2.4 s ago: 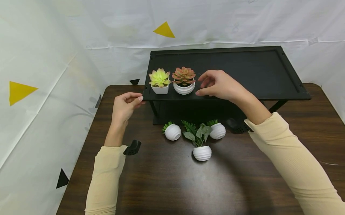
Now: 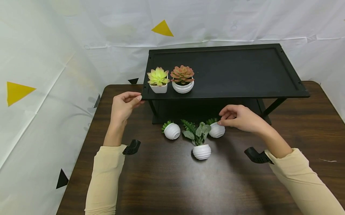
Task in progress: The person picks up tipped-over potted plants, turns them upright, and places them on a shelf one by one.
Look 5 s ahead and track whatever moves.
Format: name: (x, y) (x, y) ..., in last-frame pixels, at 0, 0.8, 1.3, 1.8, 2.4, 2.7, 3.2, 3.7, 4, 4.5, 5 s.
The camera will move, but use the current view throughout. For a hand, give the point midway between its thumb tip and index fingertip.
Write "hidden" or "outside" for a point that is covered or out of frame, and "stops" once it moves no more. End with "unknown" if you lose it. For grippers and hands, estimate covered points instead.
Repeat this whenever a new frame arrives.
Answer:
right hand: (218, 120) (221, 126) (220, 128) (218, 127) (216, 128) (216, 128) (217, 129) (219, 129) (220, 130) stops

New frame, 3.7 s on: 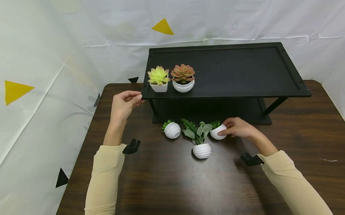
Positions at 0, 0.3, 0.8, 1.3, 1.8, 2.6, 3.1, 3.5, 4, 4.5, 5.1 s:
green succulent in round white pot: (218, 130) (219, 131) (219, 131) (221, 131) (221, 132) (225, 135) (225, 136) (225, 136) (224, 136) (226, 135) (229, 135)
right hand: (219, 129) (220, 129) (221, 130) (222, 131) (223, 132) (225, 135) (226, 135) (226, 135) (225, 136) (226, 135) (230, 134)

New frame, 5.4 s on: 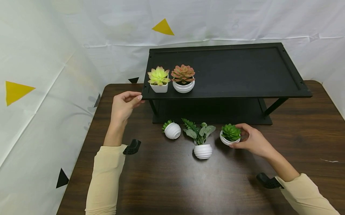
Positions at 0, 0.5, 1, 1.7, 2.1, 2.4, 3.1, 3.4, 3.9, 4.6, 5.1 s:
green succulent in round white pot: (230, 135) (230, 135) (231, 134) (233, 129) (231, 123) (230, 118) (230, 107) (228, 100) (227, 91) (223, 85) (219, 82)
right hand: (231, 135) (231, 134) (232, 134) (234, 129) (231, 123) (230, 120) (230, 109) (229, 103) (228, 94) (224, 88) (219, 84)

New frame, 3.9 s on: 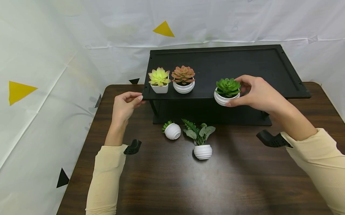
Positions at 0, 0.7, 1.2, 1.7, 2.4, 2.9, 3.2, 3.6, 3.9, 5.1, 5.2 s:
green succulent in round white pot: (227, 92) (223, 86) (219, 83) (215, 80) stops
right hand: (228, 95) (223, 89) (219, 85) (215, 83) (213, 82) (215, 82) (217, 84) (221, 87) (225, 89) (231, 98) (231, 99)

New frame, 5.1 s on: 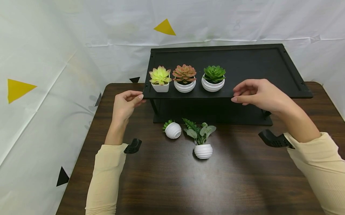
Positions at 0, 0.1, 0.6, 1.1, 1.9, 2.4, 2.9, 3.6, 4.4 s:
right hand: (232, 97) (233, 98) (232, 104) (227, 112) (217, 129) (212, 137) (210, 145) (206, 148) (204, 147)

